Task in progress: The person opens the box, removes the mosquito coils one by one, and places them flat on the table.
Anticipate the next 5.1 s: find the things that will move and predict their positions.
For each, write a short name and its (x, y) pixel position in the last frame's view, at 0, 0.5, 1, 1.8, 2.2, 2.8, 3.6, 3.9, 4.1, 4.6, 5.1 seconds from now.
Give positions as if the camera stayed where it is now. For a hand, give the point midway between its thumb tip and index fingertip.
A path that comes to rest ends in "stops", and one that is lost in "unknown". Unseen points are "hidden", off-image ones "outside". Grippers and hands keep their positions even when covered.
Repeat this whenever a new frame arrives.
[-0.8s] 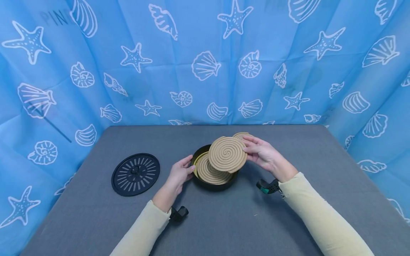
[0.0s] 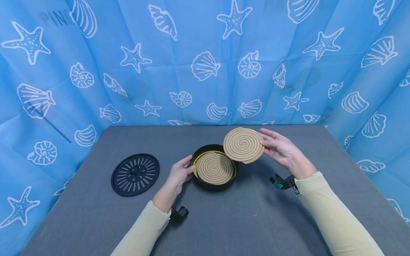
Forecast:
tan spiral mosquito coil: (244, 144) (255, 138) (265, 135) (279, 132) (283, 132) (283, 134) (279, 138) (278, 140) (278, 141) stops
right hand: (266, 134) (278, 130) (288, 128) (303, 128) (306, 130) (306, 133) (302, 138) (303, 140) (305, 141) (312, 142) (309, 142)

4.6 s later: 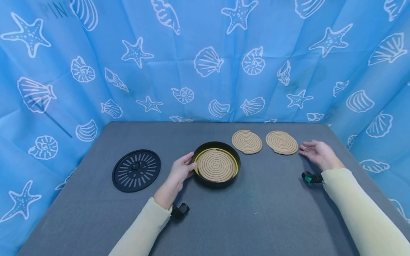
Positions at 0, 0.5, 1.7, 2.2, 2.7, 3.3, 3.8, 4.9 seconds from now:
right hand: (315, 142) (313, 142) (282, 140) (267, 143) (249, 149) (239, 146) (234, 148) (233, 149)

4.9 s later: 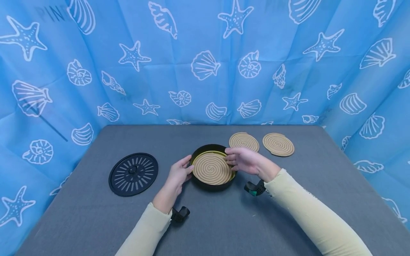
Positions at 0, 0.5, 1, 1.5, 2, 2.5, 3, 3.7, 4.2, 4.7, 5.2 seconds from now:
tan spiral mosquito coil: (211, 169) (211, 168) (210, 166) (209, 166) (209, 166) (211, 165) (220, 159) (237, 152) (246, 149) (257, 146) (271, 143)
right hand: (231, 151) (231, 150) (230, 148) (225, 155) (225, 157) (228, 155) (239, 150) (257, 144) (266, 141) (278, 140) (293, 139)

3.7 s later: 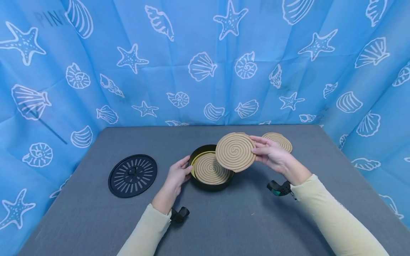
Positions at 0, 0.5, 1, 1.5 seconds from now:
tan spiral mosquito coil: (235, 151) (243, 149) (255, 145) (268, 142)
right hand: (255, 143) (263, 141) (274, 139) (289, 138)

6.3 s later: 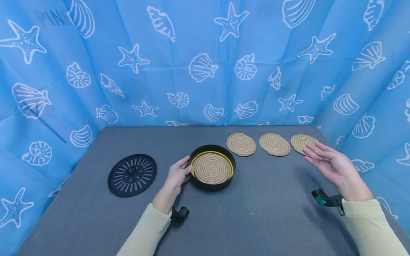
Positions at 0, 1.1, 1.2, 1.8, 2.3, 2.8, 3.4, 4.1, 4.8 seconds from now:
right hand: (320, 146) (262, 149) (258, 150) (236, 155) (229, 152) (224, 152) (226, 150) (222, 154) (226, 152)

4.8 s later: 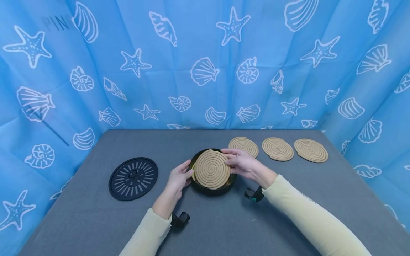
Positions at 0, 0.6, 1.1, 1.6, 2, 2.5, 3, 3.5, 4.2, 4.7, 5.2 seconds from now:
tan spiral mosquito coil: (211, 169) (230, 164) (248, 163) (262, 169) (260, 180) (257, 184) stops
right hand: (228, 156) (248, 150) (265, 148) (277, 153) (273, 163) (267, 166) (271, 161) (255, 152) (230, 152) (225, 154) (222, 157)

